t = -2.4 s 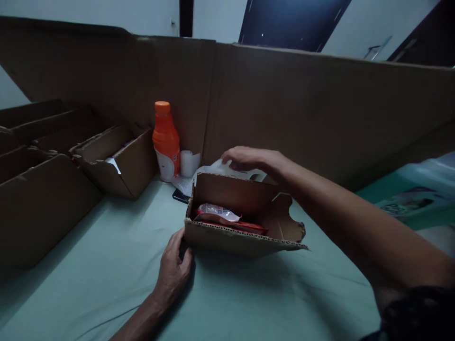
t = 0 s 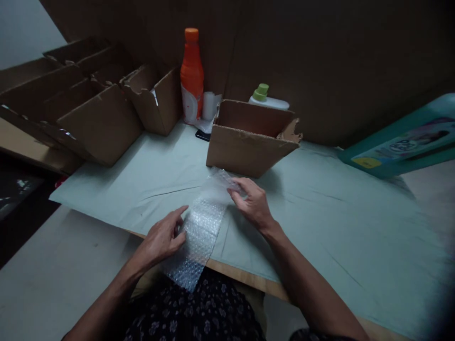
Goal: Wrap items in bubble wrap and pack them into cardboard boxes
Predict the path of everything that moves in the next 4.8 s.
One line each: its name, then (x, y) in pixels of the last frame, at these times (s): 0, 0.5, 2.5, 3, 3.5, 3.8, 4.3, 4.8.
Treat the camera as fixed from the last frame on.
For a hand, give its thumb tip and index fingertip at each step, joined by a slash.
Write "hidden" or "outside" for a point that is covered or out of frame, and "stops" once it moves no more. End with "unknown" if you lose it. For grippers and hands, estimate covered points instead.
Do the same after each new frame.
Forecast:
long bubble wrap strip: (203, 223) (203, 223) (203, 223) (203, 223) (203, 223) (202, 221) (201, 230) (206, 213)
bubble wrap sheet: (199, 232) (202, 257) hidden hidden hidden hidden hidden hidden
left hand: (182, 232)/(189, 211) (185, 251)/(187, 249) (178, 184)/(180, 160) unknown
right hand: (227, 188)/(223, 180) (230, 221)/(229, 223) (327, 200)/(318, 188) unknown

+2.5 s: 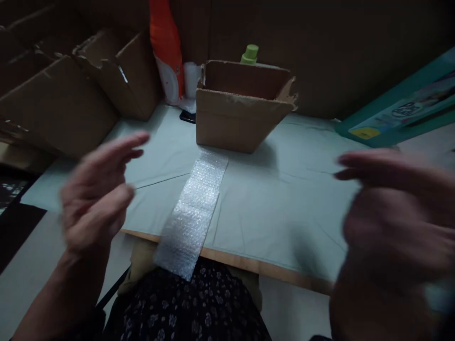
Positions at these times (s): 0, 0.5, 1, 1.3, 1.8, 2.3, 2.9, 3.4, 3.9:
long bubble wrap strip: (193, 213) (193, 213) (193, 213) (193, 209) (190, 219) (195, 201) (197, 200) (200, 190) (199, 187)

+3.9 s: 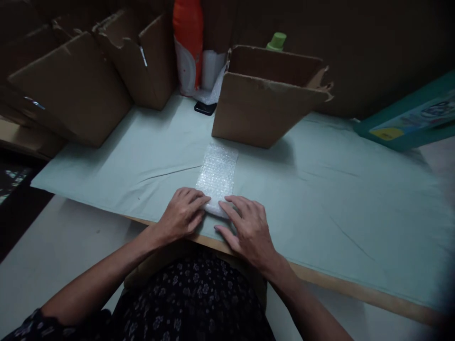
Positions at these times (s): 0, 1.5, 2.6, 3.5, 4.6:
cardboard box with flat red packets: (267, 97) (267, 97) (276, 87) (271, 96) (227, 149)
long bubble wrap strip: (217, 180) (214, 211) (328, 68) (289, 96) (289, 96)
left hand: (201, 209)/(211, 199) (209, 208)/(202, 189) (234, 126)/(247, 102) (236, 121)/(218, 93) (200, 182)/(185, 161)
right hand: (219, 216)/(218, 202) (223, 221)/(220, 194) (329, 63)/(345, 65) (284, 130)/(290, 117) (252, 199)/(285, 142)

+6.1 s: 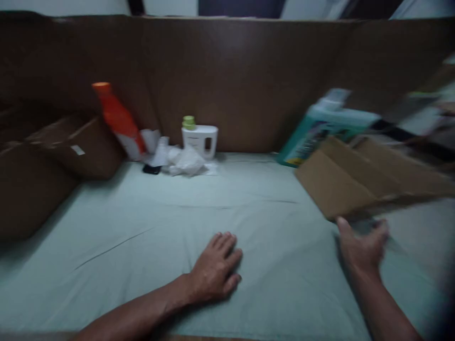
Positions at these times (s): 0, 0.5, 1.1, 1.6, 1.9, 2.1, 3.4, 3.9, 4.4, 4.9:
cardboard box with white and purple packs: (80, 147) (80, 147) (60, 154) (28, 242) (90, 213) (163, 192) (166, 188) (172, 172) stops
rectangular bubble wrap strip: (186, 162) (186, 162) (186, 162) (186, 162) (186, 162) hidden hidden (206, 275) (206, 275) (206, 284)
left hand: (235, 277)/(241, 252) (132, 225)/(144, 209) (51, 166)/(59, 173) (4, 286)/outside (81, 250)/(75, 243) (132, 221)/(131, 208) (144, 223)/(140, 216) (142, 227)/(139, 207) (151, 209)/(143, 188) (182, 279)/(181, 282)
right hand: (331, 216)/(370, 210) (174, 271)/(157, 267) (174, 259)/(159, 257) (134, 236)/(132, 206) (140, 228)/(139, 204) (197, 217)/(194, 208) unknown

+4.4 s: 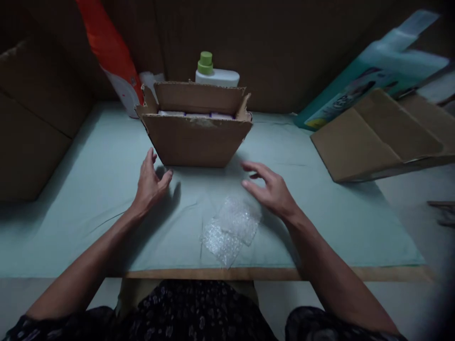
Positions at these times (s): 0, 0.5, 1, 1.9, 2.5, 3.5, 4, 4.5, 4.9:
cardboard box with white and purple packs: (196, 128) (196, 128) (196, 128) (200, 133) (206, 149) (206, 149) (206, 149) (206, 149) (205, 142)
rectangular bubble wrap strip: (230, 230) (233, 238) (201, 219) (196, 219) (196, 227) (206, 122) (207, 137) (213, 134) (204, 128)
left hand: (170, 173)/(158, 150) (208, 234)/(208, 236) (157, 215)/(154, 194) (173, 162)/(165, 142) (164, 227)/(160, 230) (142, 118)/(154, 118) (163, 115)/(151, 124) unknown
right hand: (242, 184)/(238, 166) (255, 219)/(248, 218) (246, 216)/(244, 199) (225, 164)/(228, 149) (225, 212)/(230, 214) (260, 127)/(249, 131) (246, 141)/(240, 143) (263, 107)/(247, 131) (230, 160)/(236, 148)

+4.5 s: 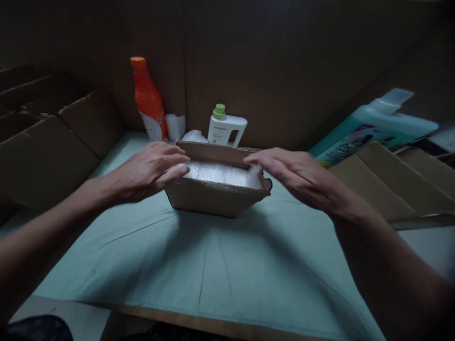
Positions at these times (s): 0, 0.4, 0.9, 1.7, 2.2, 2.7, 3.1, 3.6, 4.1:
cardboard box with white and purple packs: (217, 183) (213, 176) (179, 211) (335, 260) (377, 267) (428, 275) stops
rectangular bubble wrap strip: (220, 174) (212, 165) (212, 165) (212, 165) hidden hidden hidden hidden hidden
cardboard box with red snack bag: (43, 163) (43, 163) (43, 163) (43, 163) (43, 163) (43, 163) (43, 163) (39, 170) (150, 220)
right hand: (261, 161)/(249, 174) (234, 196)/(240, 184) (215, 249)/(234, 204) (368, 321)/(432, 289) unknown

